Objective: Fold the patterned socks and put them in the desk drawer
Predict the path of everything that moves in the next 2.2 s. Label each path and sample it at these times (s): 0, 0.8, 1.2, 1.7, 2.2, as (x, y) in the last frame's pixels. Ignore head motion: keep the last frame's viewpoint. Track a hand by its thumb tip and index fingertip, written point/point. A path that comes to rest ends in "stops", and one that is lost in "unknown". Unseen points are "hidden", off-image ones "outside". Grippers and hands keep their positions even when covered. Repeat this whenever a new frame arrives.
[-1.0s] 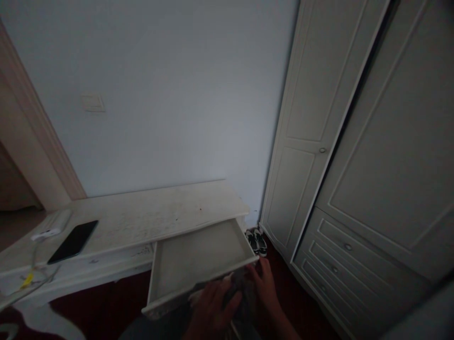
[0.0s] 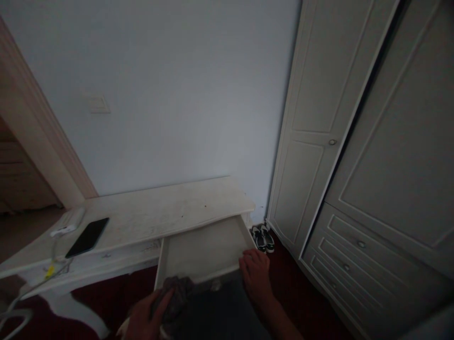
gray and beige patterned socks: (172, 299) (177, 304) (230, 282) (237, 256) (218, 270)
left hand: (165, 311)/(179, 290) (174, 312)/(187, 290) (224, 279)/(234, 260) (234, 271)/(231, 243) (205, 262)/(206, 246)
right hand: (243, 259)/(240, 262) (242, 259)/(240, 265) (255, 262)/(250, 255) (233, 270)/(243, 251) (216, 282)/(215, 256)

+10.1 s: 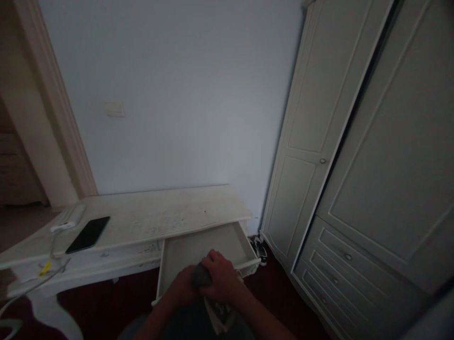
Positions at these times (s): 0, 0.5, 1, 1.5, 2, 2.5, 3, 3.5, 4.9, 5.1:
gray and beige patterned socks: (211, 295) (247, 271) (223, 281) (246, 276) (246, 274) (250, 270) (229, 280) (249, 274) (235, 271) (242, 269)
left hand: (203, 290)/(205, 282) (209, 288)/(207, 280) (212, 285)/(208, 280) (207, 293)/(207, 282) (221, 289)/(221, 280) (197, 298)/(199, 273) (193, 293)/(189, 285) (192, 295)/(193, 277) (216, 290)/(210, 274) (216, 291)/(210, 272)
right hand: (201, 293)/(202, 271) (240, 262)/(239, 248) (209, 275)/(214, 259) (237, 276)/(234, 256) (238, 270)/(237, 255) (241, 271)/(238, 256) (219, 283)/(220, 261) (241, 273)/(239, 258) (234, 286)/(231, 262) (239, 267)/(237, 253)

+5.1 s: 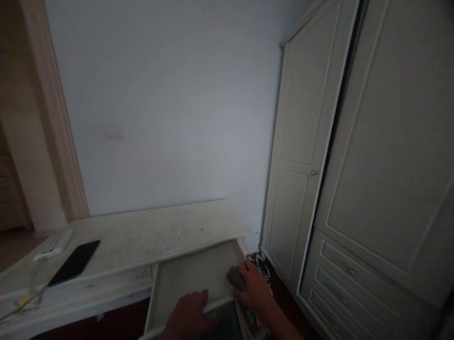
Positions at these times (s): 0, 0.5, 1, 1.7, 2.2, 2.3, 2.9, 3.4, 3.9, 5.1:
gray and beige patterned socks: (242, 293) (214, 304) (245, 296) (226, 303) (245, 302) (244, 304) (245, 311) (195, 313) (222, 310) (189, 312)
left hand: (213, 321)/(207, 299) (209, 315)/(208, 308) (215, 322)/(207, 302) (185, 328)/(187, 315) (171, 339)/(181, 309) (172, 335)/(178, 315) (176, 331)/(177, 320) (169, 322)/(178, 314) (174, 334)/(175, 322) (170, 324)/(175, 319)
right hand: (238, 291)/(235, 274) (211, 305)/(214, 283) (241, 294)/(237, 272) (222, 327)/(224, 300) (236, 315)/(242, 299) (237, 315)/(243, 301) (244, 299)/(249, 294) outside/(174, 322) (224, 323)/(221, 299) (176, 336)/(178, 321)

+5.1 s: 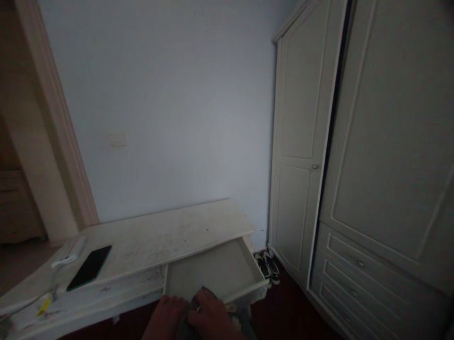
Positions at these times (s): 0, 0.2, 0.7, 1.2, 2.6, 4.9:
gray and beige patterned socks: (200, 309) (229, 300) (248, 293) hidden (251, 292) hidden
left hand: (182, 321)/(187, 316) (186, 331)/(187, 319) (186, 329)/(187, 318) (182, 321)/(187, 320) (184, 331)/(186, 319) (186, 330)/(186, 319)
right hand: (189, 332)/(190, 318) (226, 328)/(222, 300) (246, 306)/(244, 283) unknown

